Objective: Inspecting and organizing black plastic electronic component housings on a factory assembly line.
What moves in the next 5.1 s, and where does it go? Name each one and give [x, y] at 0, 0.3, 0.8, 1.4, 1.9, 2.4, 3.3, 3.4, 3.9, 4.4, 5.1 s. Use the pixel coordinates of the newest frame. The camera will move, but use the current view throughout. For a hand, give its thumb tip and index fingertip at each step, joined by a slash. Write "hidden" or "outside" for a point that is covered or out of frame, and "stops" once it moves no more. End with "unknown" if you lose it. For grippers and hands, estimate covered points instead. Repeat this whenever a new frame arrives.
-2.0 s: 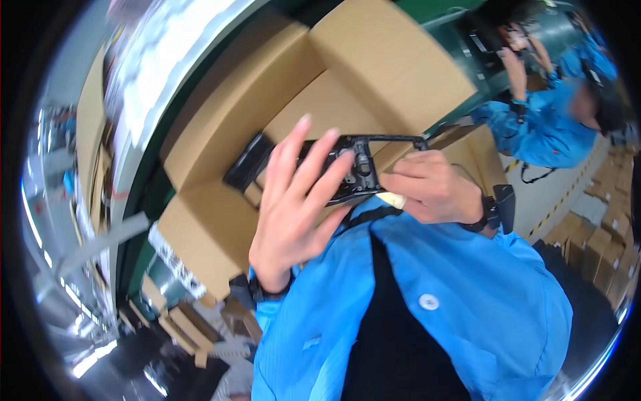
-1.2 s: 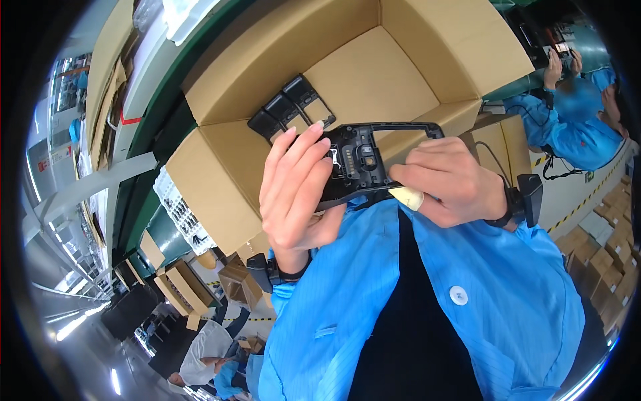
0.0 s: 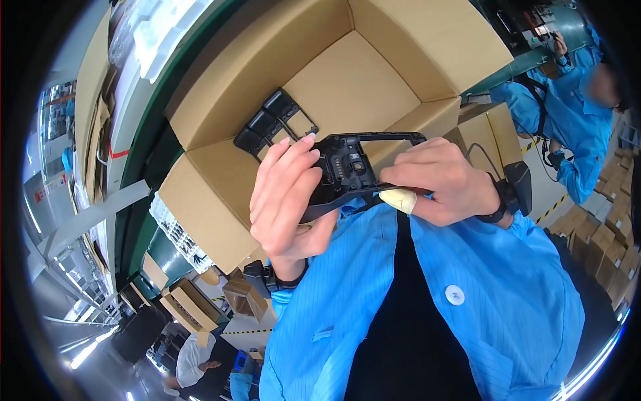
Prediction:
black plastic housing: [351, 168] [465, 107] [529, 72] [565, 89] [502, 63] [311, 99] [375, 53] stops
black plastic housing: hidden hidden hidden hidden hidden hidden [478, 41] [477, 42] [468, 38] [497, 82] [487, 99]
left hand: [331, 196]/[319, 167] [353, 184]/[344, 158] [406, 130]/[400, 131] [481, 185]/[482, 188] [433, 108]/[434, 93] [294, 100]/[291, 87] [388, 106]/[381, 96] [408, 115]/[400, 101] [453, 117]/[454, 107] [494, 136]/[519, 63] [460, 125]/[484, 73]
right hand: [394, 197]/[386, 182] [428, 174]/[426, 161] [471, 141]/[469, 131] [517, 125]/[521, 118] [499, 107]/[495, 77] [461, 103]/[455, 85] [484, 62]/[485, 59] [480, 62]/[481, 61] [470, 49]/[469, 50] [519, 131]/[530, 125] [507, 149]/[516, 138]

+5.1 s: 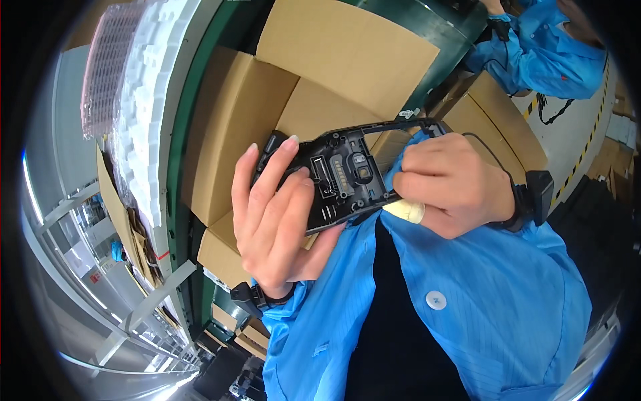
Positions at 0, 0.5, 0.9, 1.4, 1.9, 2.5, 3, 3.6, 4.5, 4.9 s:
black plastic housing: [351, 173] [343, 168] [348, 160] [356, 150] [364, 144] [372, 149] [377, 139] [346, 115] [297, 140] [294, 131]
left hand: [331, 212]/[312, 174] [336, 205]/[303, 174] [326, 211]/[298, 206] [326, 214]/[308, 213] [335, 212]/[318, 210] [345, 202]/[315, 218] [351, 193]/[318, 201] [324, 165]/[304, 151] [296, 129]/[283, 114] [323, 141]/[314, 126]
right hand: [405, 202]/[408, 190] [393, 198]/[403, 183] [434, 207]/[447, 178] [417, 250]/[465, 250] [422, 249]/[470, 246] [492, 208]/[507, 172] [433, 174]/[456, 144] [402, 118]/[403, 102] [378, 157]/[380, 140] [379, 156]/[384, 142]

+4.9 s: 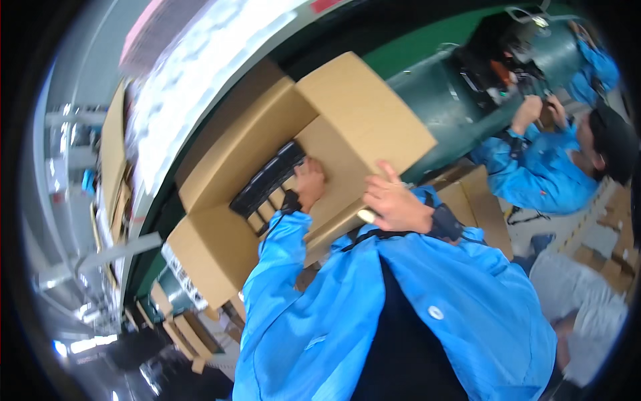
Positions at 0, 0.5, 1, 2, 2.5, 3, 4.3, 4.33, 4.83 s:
black plastic housing: hidden [425, 118] [425, 118] [425, 118] [425, 118] [419, 118] [377, 196] stops
left hand: [316, 182]/[313, 165] [337, 176]/[339, 165] [349, 185]/[346, 177] [344, 208]/[345, 207] [336, 201]/[337, 196] [385, 192]/[386, 173] [351, 208]/[347, 172] [350, 207]/[345, 174] [349, 212]/[342, 181]
right hand: [364, 217]/[371, 206] [354, 215]/[357, 206] [363, 217]/[360, 205] [374, 215]/[374, 204] [367, 211]/[365, 206] [418, 127]/[417, 124] [421, 233]/[419, 217] [420, 233]/[418, 218] [419, 224]/[410, 211]

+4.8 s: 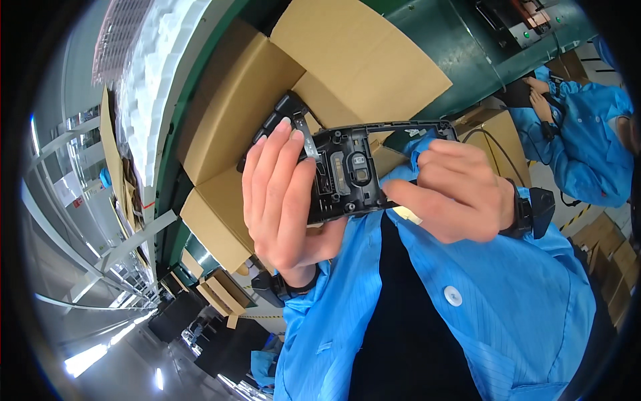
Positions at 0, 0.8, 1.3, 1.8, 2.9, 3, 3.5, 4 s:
black plastic housing: [353, 170] [372, 179] [357, 182] [361, 185] [368, 193] [364, 196] [363, 187] [362, 167]
left hand: [329, 186]/[311, 156] [346, 193]/[331, 156] [340, 195]/[325, 170] [341, 193]/[328, 177] [342, 206]/[329, 208] [340, 208]/[327, 208] [341, 199]/[325, 199] [338, 209]/[329, 160]
right hand: [415, 201]/[400, 188] [419, 206]/[404, 185] [418, 214]/[384, 204] [423, 244]/[437, 259] [441, 247]/[462, 253] [441, 247]/[471, 224] [422, 212]/[431, 184] [419, 199]/[427, 169]

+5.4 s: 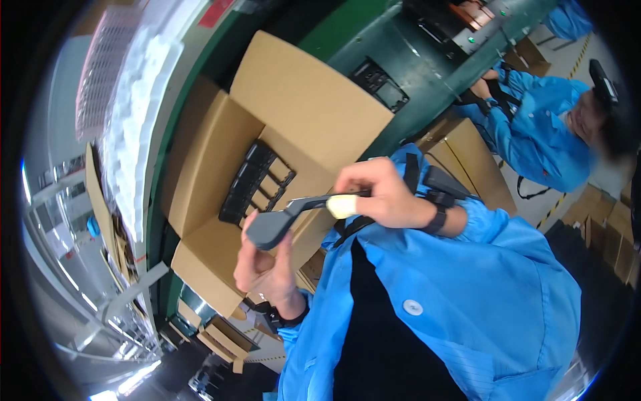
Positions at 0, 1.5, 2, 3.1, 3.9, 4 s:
black plastic housing: [298, 208] [273, 161] [276, 147] stops
black plastic housing: [380, 85] [379, 82] [391, 76] [342, 188] [341, 210] [338, 210]
left hand: [284, 230]/[264, 223] [274, 161]/[267, 149] [294, 223]/[281, 204] [329, 219]/[304, 192] [329, 247]/[314, 221] [324, 246]/[309, 222]
right hand: [338, 204]/[343, 201] [382, 107]/[385, 101] [408, 129]/[423, 126] [404, 221]/[410, 209] [398, 226]/[405, 211] [395, 224]/[400, 210]

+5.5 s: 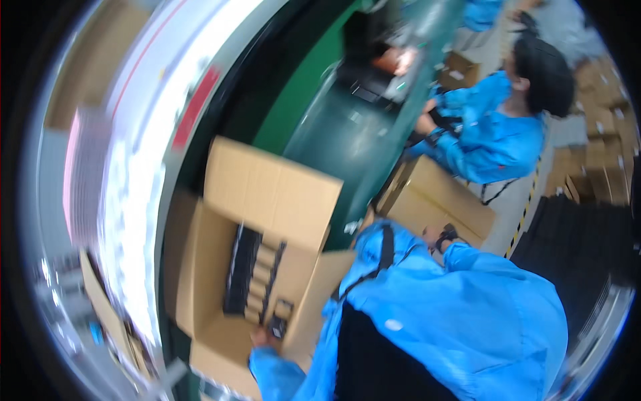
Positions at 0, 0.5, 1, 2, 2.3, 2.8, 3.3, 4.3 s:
left hand: [263, 322]/[264, 323] [253, 312]/[244, 312] [305, 261]/[276, 238] [341, 240]/[326, 227] [342, 241]/[332, 234] stops
right hand: [423, 233]/[424, 234] [403, 209]/[404, 211] [389, 196]/[393, 197] [280, 235]/[255, 211] [293, 227]/[256, 218] [288, 231]/[256, 223] [287, 234]/[258, 227] [288, 234]/[257, 229]

